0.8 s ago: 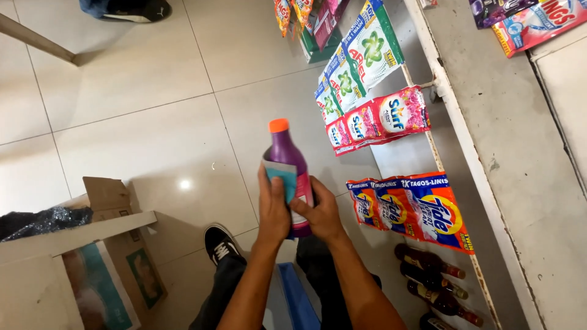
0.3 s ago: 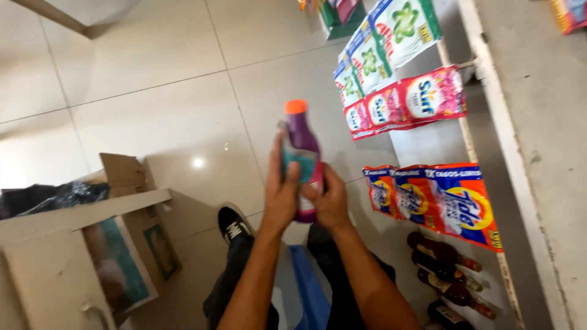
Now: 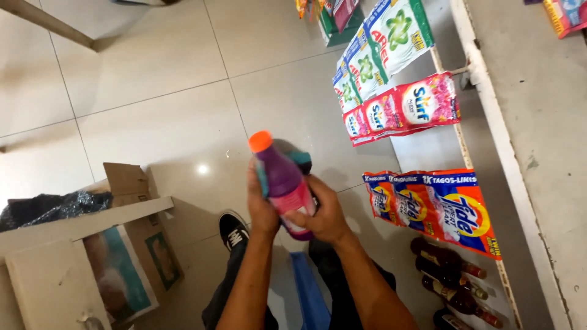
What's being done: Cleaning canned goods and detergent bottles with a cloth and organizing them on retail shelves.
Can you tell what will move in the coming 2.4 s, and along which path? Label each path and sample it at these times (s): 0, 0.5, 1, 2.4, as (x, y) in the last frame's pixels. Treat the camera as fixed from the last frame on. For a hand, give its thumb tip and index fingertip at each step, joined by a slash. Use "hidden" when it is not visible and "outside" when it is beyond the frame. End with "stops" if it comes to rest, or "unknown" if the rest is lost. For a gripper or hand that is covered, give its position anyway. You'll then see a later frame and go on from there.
purple bottle with orange cap: (285, 187) (331, 156) (323, 163) (307, 168)
teal and gray cloth: (292, 160) (314, 169) (306, 165) (289, 178)
left hand: (249, 168)/(266, 149) (313, 180)/(310, 146) (307, 178)/(305, 149) (289, 167)/(287, 144)
right hand: (282, 217)/(291, 186) (324, 178)/(328, 164) (322, 183)/(320, 170) (319, 186)/(312, 163)

